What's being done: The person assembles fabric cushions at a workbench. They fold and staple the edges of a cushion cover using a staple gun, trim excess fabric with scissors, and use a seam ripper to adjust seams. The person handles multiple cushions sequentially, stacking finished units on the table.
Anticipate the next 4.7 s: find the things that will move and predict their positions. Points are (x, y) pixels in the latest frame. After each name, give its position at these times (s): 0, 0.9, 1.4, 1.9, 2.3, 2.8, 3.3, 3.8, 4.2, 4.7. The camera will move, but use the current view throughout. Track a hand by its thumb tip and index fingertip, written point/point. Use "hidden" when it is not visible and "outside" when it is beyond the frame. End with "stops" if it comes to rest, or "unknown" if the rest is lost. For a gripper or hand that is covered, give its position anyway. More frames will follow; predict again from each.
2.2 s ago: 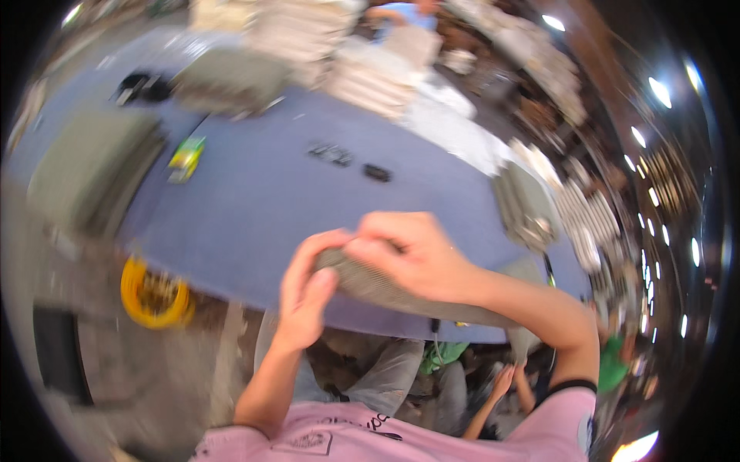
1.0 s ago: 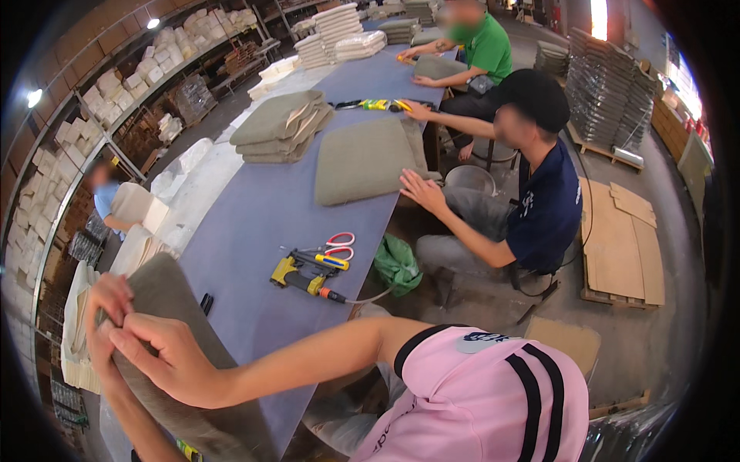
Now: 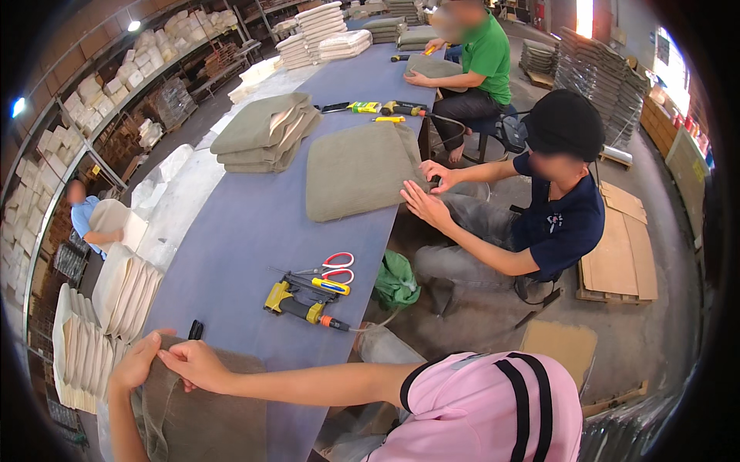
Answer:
olive-green fabric cushion: (206, 416) (199, 408) (209, 423) (208, 418) (202, 433) (209, 436) (236, 430) (225, 429) (224, 426) (232, 426)
yellow and blue screwdriver: (323, 283) (323, 283) (323, 283) (323, 283) (323, 283) (327, 279) (339, 274) (280, 289) (202, 261) (188, 305)
left hand: (159, 335)/(174, 336) (161, 350)/(178, 334) (195, 382)/(205, 358) (206, 377)/(208, 351) (213, 384)/(211, 355) (215, 387)/(199, 361) (239, 400)/(217, 380) (225, 397)/(203, 378) (235, 397)/(213, 391) (237, 394)/(217, 388)
right hand: (160, 351)/(184, 373) (166, 354)/(189, 374) (201, 387)/(228, 403) (326, 280)/(333, 276) (316, 290)/(325, 281) (342, 284)/(338, 274) (345, 283)/(349, 271) (263, 287)/(266, 291) (187, 234)/(188, 241) (159, 289)/(167, 290)

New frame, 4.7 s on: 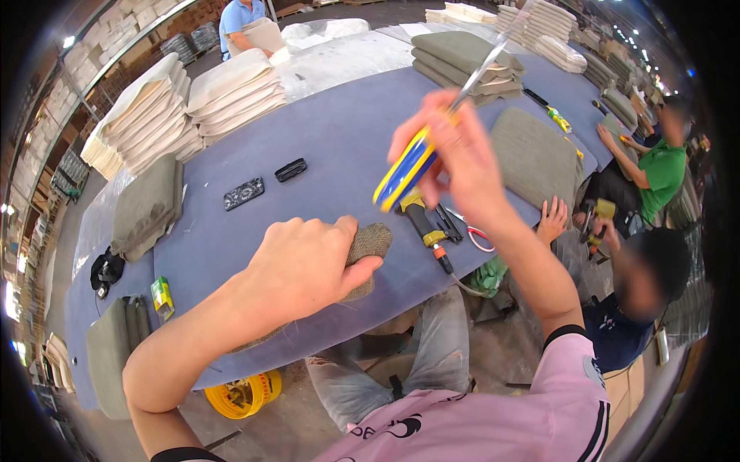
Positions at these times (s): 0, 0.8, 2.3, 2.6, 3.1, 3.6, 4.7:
olive-green fabric cushion: (324, 289) (320, 282) (282, 235) (298, 252) (316, 289) (296, 310) (322, 340)
yellow and black staple gun: (425, 222) (425, 222) (418, 208) (429, 188) (452, 283) (426, 281) (432, 264)
yellow and blue screwdriver: (428, 141) (363, 104) (448, 214) stops
left hand: (369, 261)/(340, 237) (367, 255)/(332, 236) (286, 146)/(268, 128) (322, 165)/(303, 137) (370, 219)/(354, 177) (353, 233)/(353, 193) (433, 268)/(437, 261)
right hand: (450, 102)/(431, 109) (324, 116)/(335, 110) (404, 231)/(407, 206) (421, 202)/(428, 181) (419, 303)/(448, 260) (392, 301)/(404, 267) (429, 279)/(435, 246)

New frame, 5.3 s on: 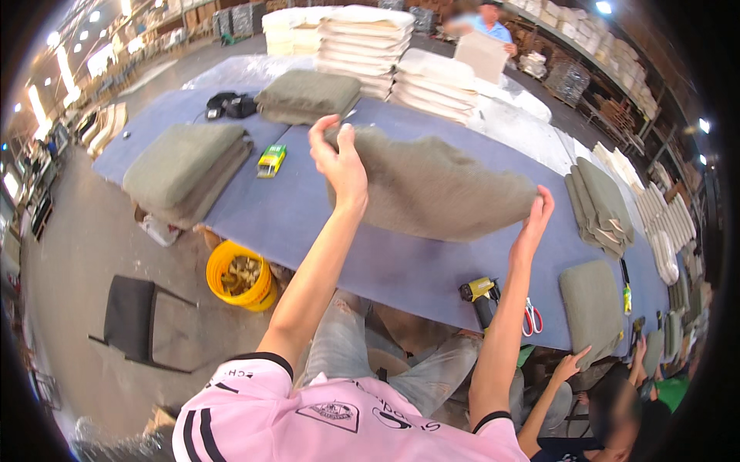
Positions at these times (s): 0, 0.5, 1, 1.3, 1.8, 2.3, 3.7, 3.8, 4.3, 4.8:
olive-green fabric cushion: (437, 187) (424, 182) (419, 179) (420, 180) (416, 257) (422, 254) (405, 254) (406, 253) (411, 252) (402, 249)
yellow and black staple gun: (483, 300) (483, 300) (483, 300) (483, 300) (483, 300) (483, 300) (483, 300) (483, 300) (483, 300) (504, 291)
left hand: (347, 134)/(334, 120) (341, 149)/(345, 125) (320, 133)/(331, 121) (311, 128)/(328, 123) (267, 242)/(299, 216) (331, 276)/(320, 257) (397, 337)/(399, 311) (400, 333)/(402, 308) (403, 319)/(402, 314) (405, 315)/(400, 311)
right hand: (542, 201)/(539, 189) (549, 193)/(542, 185) (458, 287)/(476, 270) (483, 278)/(498, 268) (512, 294)/(522, 273) (484, 285)/(518, 261) (412, 318)/(406, 335) (411, 319)/(406, 336) (415, 317)/(411, 327) (488, 304)/(507, 283)

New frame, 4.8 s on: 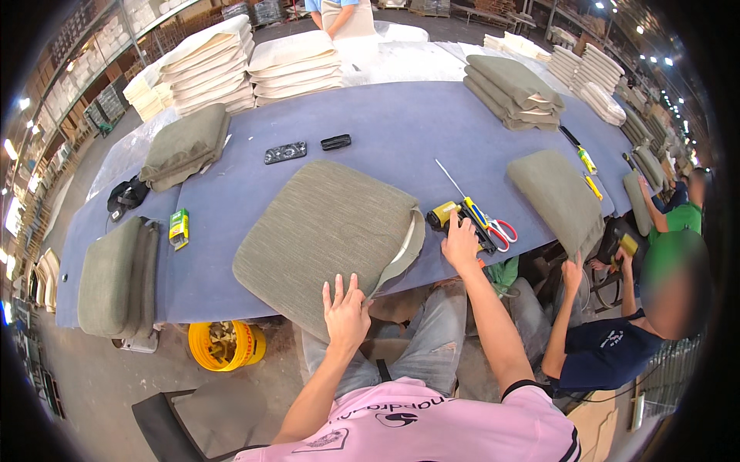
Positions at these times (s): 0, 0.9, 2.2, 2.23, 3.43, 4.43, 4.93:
olive-green fabric cushion: (327, 243) (331, 248) (324, 237) (327, 238) (317, 257) stops
yellow and black staple gun: (454, 222) (398, 322) (424, 279) (432, 269) (454, 238) (414, 307) (398, 305)
left hand: (368, 302)/(359, 301) (361, 301)/(354, 293) (354, 307)/(346, 303) (358, 307)/(350, 304) (376, 289)/(373, 274) (377, 273)/(377, 258) (375, 275)/(377, 258)
right hand: (448, 241)/(455, 211) (395, 337)/(400, 315) (415, 293)/(426, 275) (424, 283)/(437, 265) (383, 281)/(389, 298) (406, 321)/(412, 307) (392, 320)/(400, 299)

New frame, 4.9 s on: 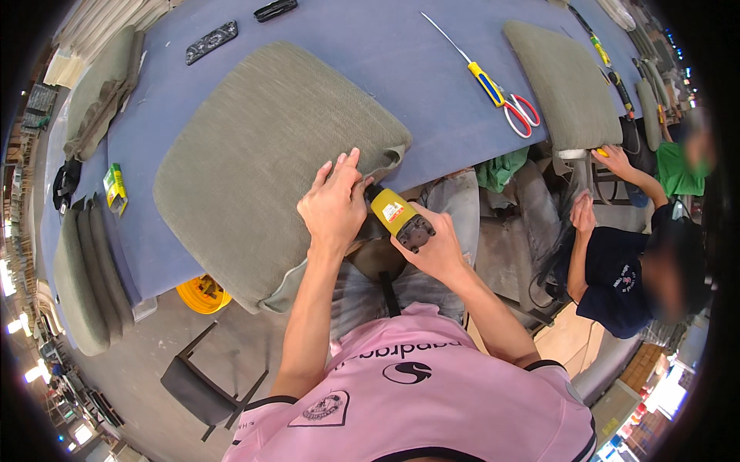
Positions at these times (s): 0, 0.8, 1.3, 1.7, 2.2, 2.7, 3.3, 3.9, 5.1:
olive-green fabric cushion: (275, 167) (275, 166) (275, 166) (275, 166) (275, 166) (275, 166) (271, 158) (277, 137) (261, 155)
yellow and black staple gun: (399, 217) (475, 109) stops
left hand: (361, 177)/(361, 153) (320, 291)/(313, 273) (298, 262)/(289, 253) (295, 263)/(284, 255) (298, 267)/(290, 260) (418, 275)/(422, 254) (389, 149)/(359, 143) (396, 158)/(364, 160) (399, 155)/(373, 154)
right hand: (394, 239)/(402, 208) (443, 135)/(463, 105) (448, 243)/(470, 224) outside/(466, 436) outside (445, 238)/(469, 208) (426, 249)/(450, 214) (431, 251)/(450, 221) (466, 307)/(468, 303)

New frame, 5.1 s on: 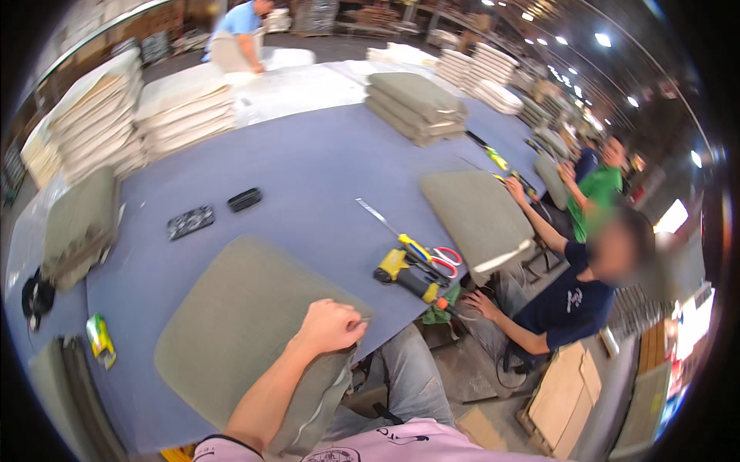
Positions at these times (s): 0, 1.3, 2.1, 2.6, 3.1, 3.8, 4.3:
olive-green fabric cushion: (257, 341) (238, 335) (261, 337) (248, 336) (256, 331) (253, 336) (243, 343)
left hand: (363, 326)/(343, 329) (370, 320)/(358, 320) (374, 331)/(356, 319) (371, 330)/(352, 331) (379, 340)/(353, 334) (359, 320)/(346, 320) (353, 312)/(344, 309)
right hand: (449, 416)/(450, 413) (383, 326)/(382, 308) (409, 308)/(391, 293) (396, 301)/(376, 290) (404, 304)/(382, 294) (393, 296)/(371, 291) (390, 287)/(374, 280)

